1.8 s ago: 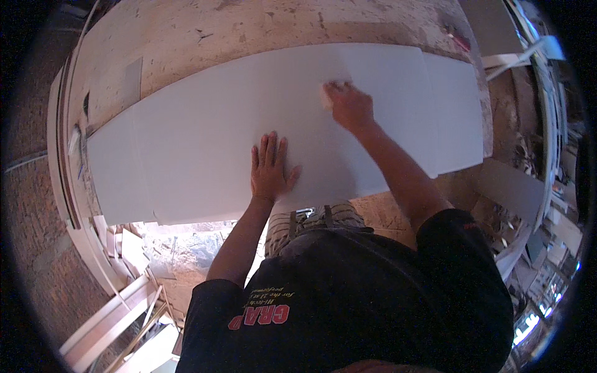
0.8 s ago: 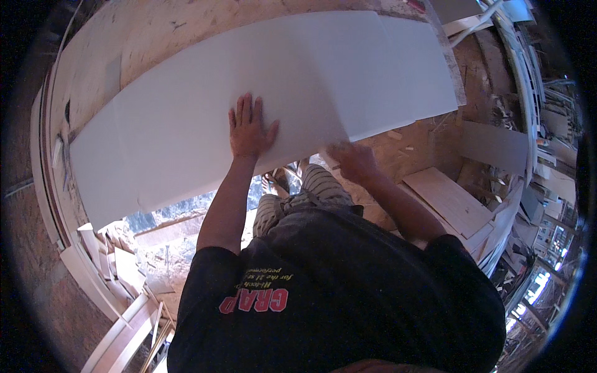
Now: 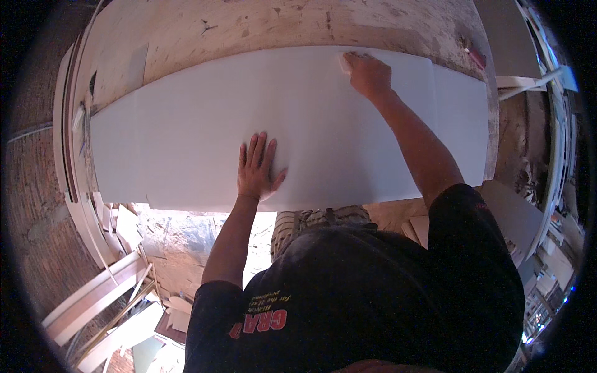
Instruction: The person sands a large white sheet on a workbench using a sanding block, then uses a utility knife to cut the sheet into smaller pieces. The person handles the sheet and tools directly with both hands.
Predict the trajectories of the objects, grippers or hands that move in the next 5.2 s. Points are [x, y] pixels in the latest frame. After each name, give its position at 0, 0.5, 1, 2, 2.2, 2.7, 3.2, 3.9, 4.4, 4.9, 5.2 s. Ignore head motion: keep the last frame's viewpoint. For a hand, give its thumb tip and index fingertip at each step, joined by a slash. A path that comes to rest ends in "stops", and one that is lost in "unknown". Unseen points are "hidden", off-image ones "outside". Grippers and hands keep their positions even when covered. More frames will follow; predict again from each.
small wooden sanding block: [348, 62] [357, 118] [371, 210] [380, 71] [380, 131] [393, 206] [393, 95] [393, 158] [411, 190] [413, 80] [416, 62]
left hand: [283, 169]/[274, 140] [283, 165]/[274, 137] [311, 159]/[299, 130] [336, 170]/[324, 130] [337, 168]/[323, 130] [339, 163]/[325, 128] [334, 169]/[320, 131] [334, 162]/[324, 129] [374, 159]/[363, 121] [373, 168]/[362, 127] [376, 165]/[366, 124]
right hand: [355, 69]/[350, 60] [364, 124]/[359, 117] [375, 219]/[370, 202] [390, 75]/[378, 61] [387, 139]/[383, 125] [392, 221]/[392, 201] [399, 102]/[392, 85] [401, 165]/[396, 151] [413, 198]/[412, 181] [419, 84]/[413, 71] [426, 75]/[414, 58]

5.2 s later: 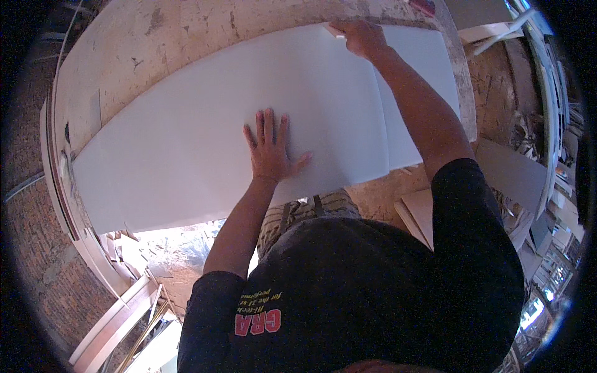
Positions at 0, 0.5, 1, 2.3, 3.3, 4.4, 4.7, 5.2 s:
small wooden sanding block: [336, 30] [364, 180] [368, 140] [303, 200] [185, 69] [203, 194] [176, 113] [177, 122]
right hand: [351, 40]/[333, 27] [375, 190]/[366, 173] [377, 150]/[370, 129] [312, 211]/[302, 192] [195, 71]/[182, 67] [212, 197]/[197, 182] [182, 115]/[174, 104] [184, 128]/[178, 115]

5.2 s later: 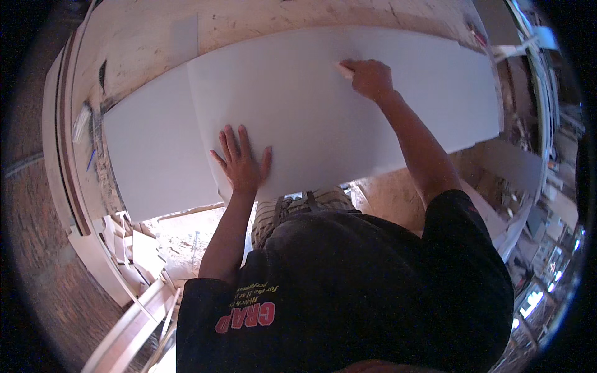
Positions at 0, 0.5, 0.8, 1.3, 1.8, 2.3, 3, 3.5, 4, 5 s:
small wooden sanding block: [345, 69] [354, 201] [337, 152] [299, 36] [316, 127] [309, 176] [261, 38] [279, 177] [270, 169] [241, 112]
left hand: [267, 149]/[240, 127] [271, 149]/[245, 123] [269, 152]/[243, 127] [267, 156]/[242, 131] [269, 154]/[243, 126] [249, 173]/[230, 134] [237, 167]/[232, 138] [247, 179]/[231, 139] [250, 184]/[236, 150] [244, 190]/[229, 156]
right hand: [358, 77]/[346, 63] [360, 208]/[351, 192] [346, 158]/[335, 139] [313, 36]/[300, 27] [325, 132]/[316, 119] [322, 184]/[309, 168] [276, 41]/[263, 33] [290, 180]/[279, 166] [281, 175]/[266, 157] [251, 115]/[241, 104]

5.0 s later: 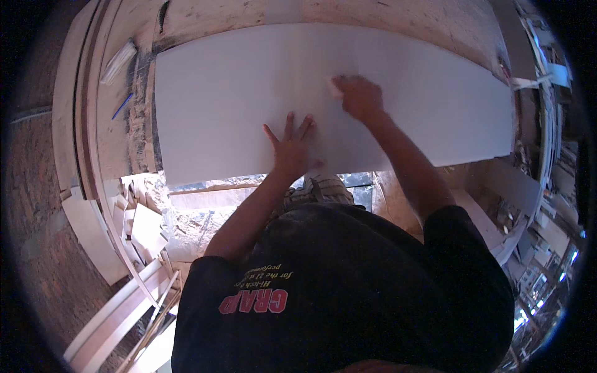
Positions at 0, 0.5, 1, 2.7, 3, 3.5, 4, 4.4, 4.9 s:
small wooden sanding block: [336, 87] [343, 170] [322, 85] [336, 77] [330, 26] [334, 154] [332, 160] [311, 72] [349, 47]
left hand: [321, 162]/[314, 125] [311, 155]/[307, 121] [309, 159]/[306, 126] [326, 157]/[306, 121] [326, 162]/[307, 122] [303, 146]/[305, 119] [310, 151]/[304, 118] [310, 157]/[302, 122] [323, 162]/[305, 121]
right hand: [347, 92]/[337, 79] [350, 178]/[343, 162] [325, 91]/[325, 76] [347, 81]/[337, 66] [344, 31]/[331, 21] [341, 158]/[334, 147] [342, 169]/[334, 150] [321, 77]/[315, 65] [358, 51]/[350, 38]

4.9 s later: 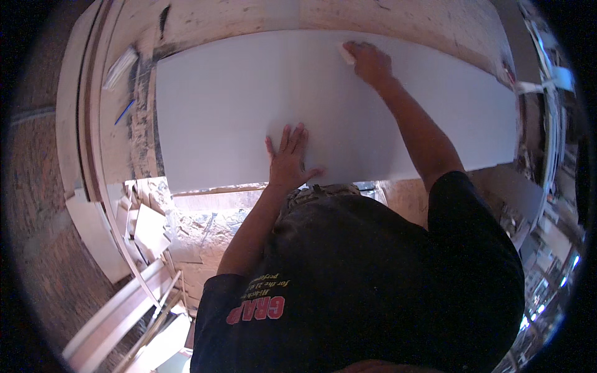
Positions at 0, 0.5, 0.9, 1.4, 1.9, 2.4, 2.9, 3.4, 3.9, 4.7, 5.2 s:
small wooden sanding block: [348, 53] [357, 206] [376, 160] [367, 35] [394, 101] [404, 161] [455, 154] [493, 141] [492, 87] [490, 80] [485, 77]
left hand: [322, 171]/[304, 130] [320, 167]/[306, 128] [336, 156]/[330, 123] [357, 135]/[344, 105] [357, 133]/[344, 102] [354, 129]/[342, 100] [406, 144]/[408, 118] [427, 116]/[424, 90] [421, 119]/[419, 90] [424, 122]/[422, 93] unknown
right hand: [357, 57]/[349, 44] [367, 214]/[359, 201] [385, 175]/[380, 152] [379, 41]/[367, 30] [404, 107]/[397, 92] [401, 172]/[411, 155] [452, 157]/[458, 153] [490, 147]/[495, 141] [491, 93]/[493, 86] [492, 90]/[491, 83] [484, 82]/[485, 82]

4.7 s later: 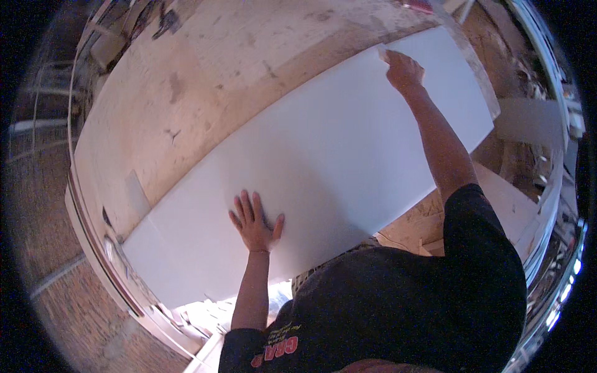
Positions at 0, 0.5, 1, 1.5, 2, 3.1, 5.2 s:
small wooden sanding block: [384, 54] [365, 64] [224, 140] [172, 216] [229, 278] [443, 165] [169, 172]
right hand: [396, 66]/[391, 55] [366, 75]/[371, 69] [224, 157]/[229, 147] [173, 229]/[173, 224] [231, 283]/[227, 274] [446, 169]/[446, 156] [187, 193]/[189, 176]

